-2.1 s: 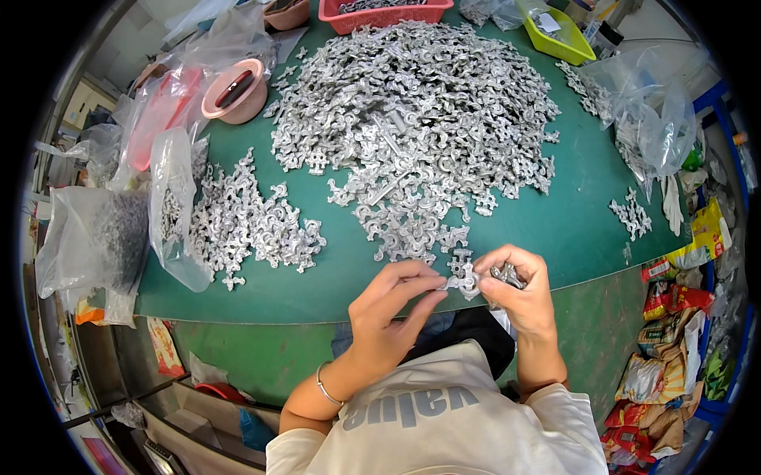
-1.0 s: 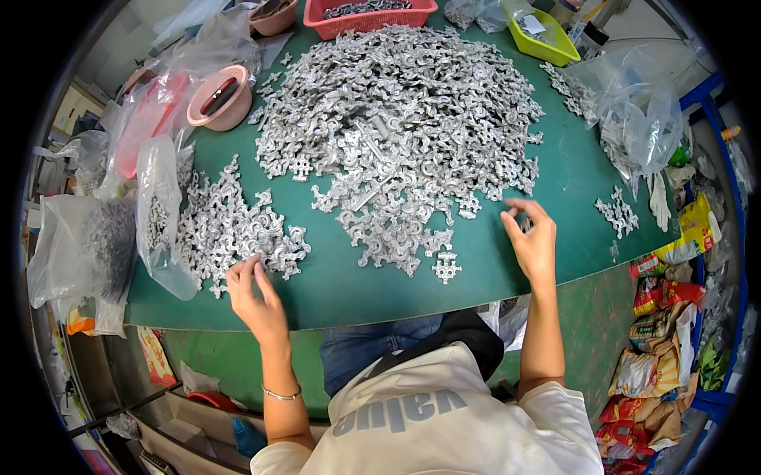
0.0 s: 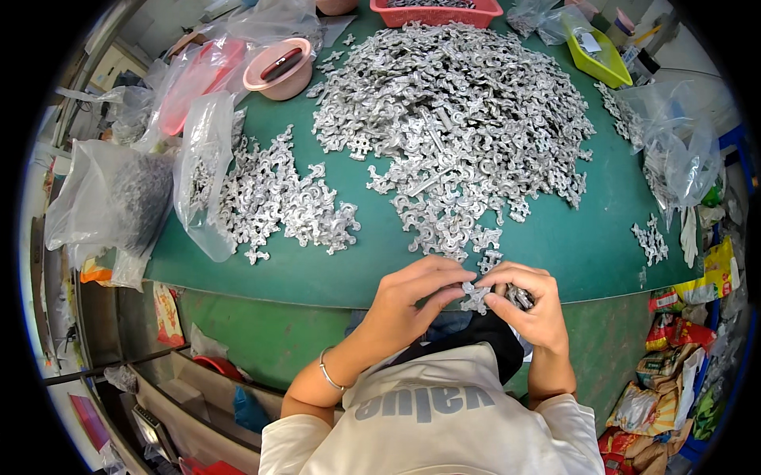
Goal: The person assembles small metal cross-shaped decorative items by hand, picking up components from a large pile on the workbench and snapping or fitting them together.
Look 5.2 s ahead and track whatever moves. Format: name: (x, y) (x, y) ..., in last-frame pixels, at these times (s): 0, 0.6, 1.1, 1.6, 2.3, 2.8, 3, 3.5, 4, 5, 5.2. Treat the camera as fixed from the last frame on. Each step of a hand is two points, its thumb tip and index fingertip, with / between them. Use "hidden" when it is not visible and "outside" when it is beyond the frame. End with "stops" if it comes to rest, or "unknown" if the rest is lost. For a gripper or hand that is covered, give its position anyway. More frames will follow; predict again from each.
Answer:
handful of silver metal parts: (520, 297) (516, 299) (502, 308) (504, 313) (515, 320) (522, 290) (513, 292) (540, 302) (541, 294) hidden hidden
silver cross-shaped metal part: (476, 297) (475, 293) (476, 295) (476, 295) (502, 316) (361, 229) hidden hidden hidden hidden hidden
small heap of silver metal parts: (281, 199) (281, 199) (281, 199) (281, 199) (281, 199) (281, 199) (281, 199) (275, 195) (256, 194) (264, 181) (270, 183)
left hand: (457, 294)/(471, 275) (450, 300)/(451, 288) (447, 292)/(451, 297) (446, 291)/(453, 301) (483, 334)/(490, 334) (360, 253)/(363, 250) (327, 239)/(313, 234) (360, 231)/(355, 212) (335, 211)/(329, 194) (353, 185)/(349, 180) (366, 184)/(359, 182)
right hand: (488, 301)/(483, 286) (484, 297)/(489, 286) (495, 285)/(491, 295) (499, 283)/(493, 295) (509, 279)/(514, 304) (515, 257)/(512, 261) (507, 259)/(504, 265) (542, 266)/(535, 273) (545, 260)/(538, 267) (517, 231)/(526, 249) (512, 237)/(522, 253)

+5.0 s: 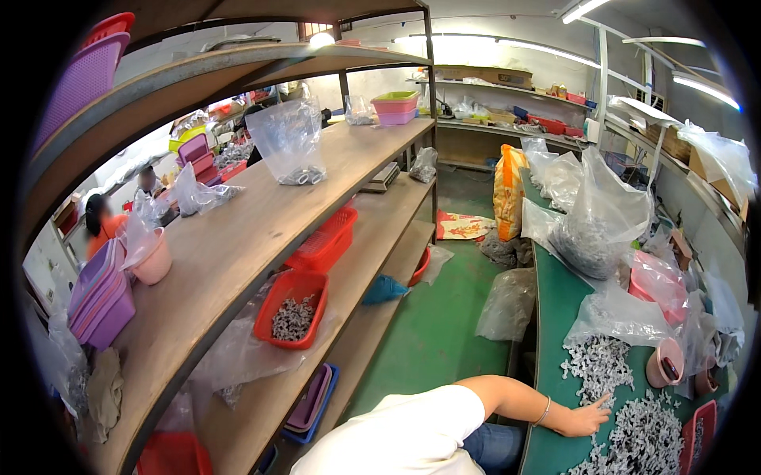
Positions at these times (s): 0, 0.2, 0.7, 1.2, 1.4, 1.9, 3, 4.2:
small heap of silver metal parts: (598, 366) (597, 371) (598, 364) (604, 374) (601, 371) (608, 370) (610, 380) (610, 380)
left hand: (587, 432)/(590, 429) (586, 441)/(588, 436) (577, 423)/(583, 424) (577, 410)/(581, 414) (575, 399)/(578, 403) (582, 387)/(583, 389) (548, 474)/(569, 472) outside

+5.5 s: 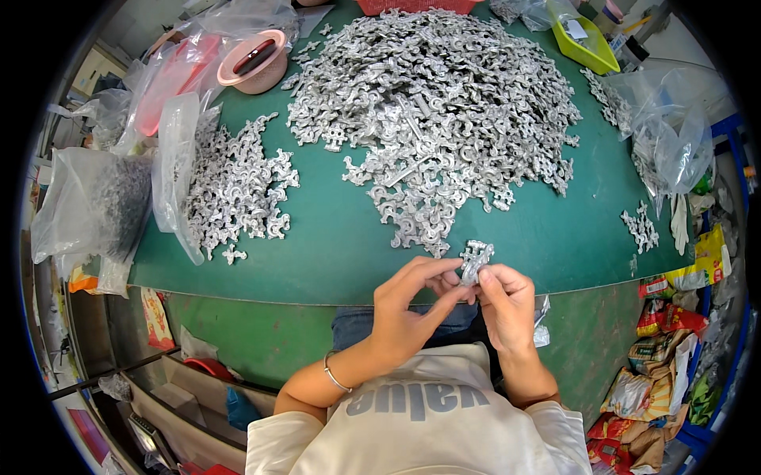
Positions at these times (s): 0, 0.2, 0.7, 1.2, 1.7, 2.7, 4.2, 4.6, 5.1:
silver cross-shaped metal part: (473, 268) (479, 279) (479, 289) (478, 295) (641, 240) hidden hidden hidden hidden
silver cross-shaped metal part: hidden hidden hidden hidden hidden (486, 230) (485, 308) (485, 316) (516, 274)
left hand: (456, 294)/(458, 260) (455, 289)/(460, 267) (450, 290)/(460, 277) (461, 298)/(469, 269) (405, 259)/(407, 236) (424, 269)/(428, 243) (465, 337)/(469, 329) (470, 350)/(474, 338) (437, 300)/(433, 280)
right hand: (483, 274)/(472, 275) (496, 275)/(487, 266) (503, 293)/(500, 278) (493, 312)/(499, 300) (635, 241)/(637, 240) (500, 223)/(499, 220) (498, 284)/(490, 288) (497, 285)/(490, 297) (529, 248)/(512, 259)

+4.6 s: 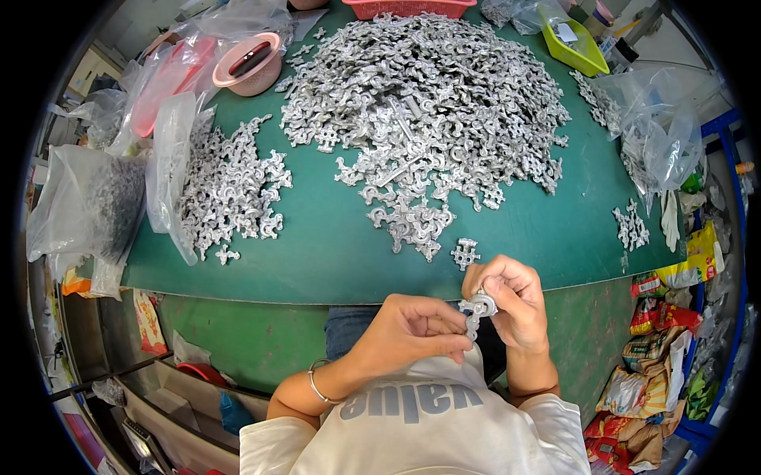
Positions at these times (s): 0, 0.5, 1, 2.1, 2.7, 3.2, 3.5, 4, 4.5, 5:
silver cross-shaped metal part: (477, 310) (507, 268) hidden (518, 290) (494, 258) (479, 238) (489, 246) (500, 283) hidden hidden
silver cross-shaped metal part: hidden hidden (447, 204) (462, 283) (266, 225) hidden hidden hidden hidden hidden
silver cross-shaped metal part: hidden hidden hidden hidden hidden hidden (447, 238) (448, 275) (454, 293) (454, 299)
left hand: (464, 345)/(467, 332) (429, 296)/(425, 277) (401, 255)/(389, 224) (440, 299)/(442, 278) (274, 230)/(265, 219) (379, 257)/(376, 238) (395, 269)/(395, 247) (430, 280)/(432, 268) (430, 294)/(438, 303) (435, 306)/(443, 306)
right hand: (488, 279)/(482, 292) (519, 244)/(502, 254) (454, 216)/(457, 204) (485, 285)/(485, 270) (452, 230)/(450, 216) (461, 231)/(464, 221) (463, 240)/(465, 233) (471, 264)/(465, 269) (479, 263)/(469, 285) (481, 263)/(467, 288)

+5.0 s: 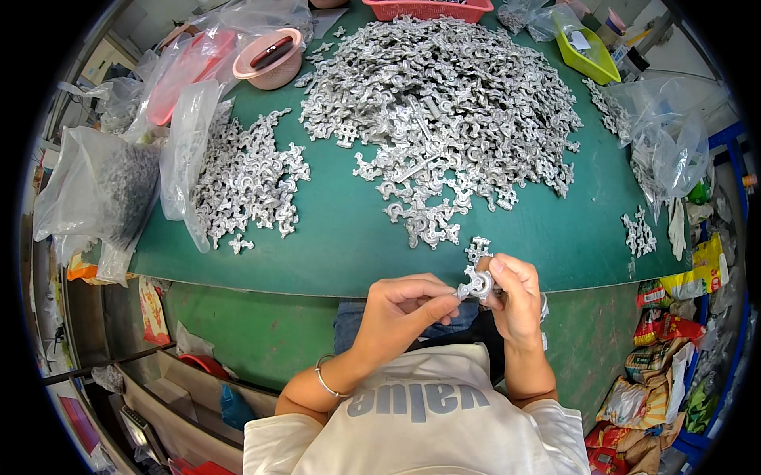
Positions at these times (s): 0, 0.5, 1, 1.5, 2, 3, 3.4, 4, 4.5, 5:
silver cross-shaped metal part: hidden hidden hidden hidden hidden (515, 311) (516, 305) (518, 304) (528, 299) (528, 301)
silver cross-shaped metal part: (476, 285) (481, 302) (489, 311) (482, 302) (402, 248) (308, 185) stops
silver cross-shaped metal part: hidden hidden hidden hidden (452, 236) (463, 290) (466, 294) (469, 305) (487, 309) (490, 311)
left hand: (450, 299)/(458, 299) (468, 334)/(467, 322) (475, 349)/(471, 338) (467, 334)/(465, 328) (328, 223)/(309, 207) (439, 300)/(445, 278) (443, 308)/(446, 289) (452, 326)/(446, 303) (473, 339)/(464, 316) (474, 344)/(466, 323)
right hand: (495, 259)/(481, 283) (491, 266)/(482, 295) (491, 276)/(486, 308) (492, 265)/(486, 296) (458, 243)/(466, 231) (477, 291)/(482, 279) (479, 293)/(482, 284) (482, 301)/(482, 288) (502, 302)/(496, 287) (506, 303)/(491, 289)

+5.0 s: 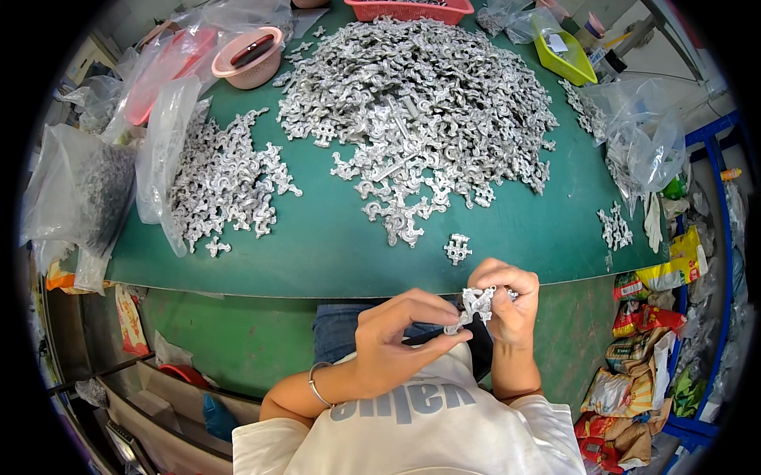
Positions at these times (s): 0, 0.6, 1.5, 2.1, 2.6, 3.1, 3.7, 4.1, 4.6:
left hand: (460, 338)/(452, 318) (458, 338)/(452, 320) (461, 341)/(456, 320) (449, 324)/(451, 312) (437, 300)/(448, 306) unknown
right hand: (490, 296)/(474, 283) (493, 298)/(477, 289) (494, 289)/(477, 284) (497, 289)/(487, 286) (490, 273)/(484, 280) stops

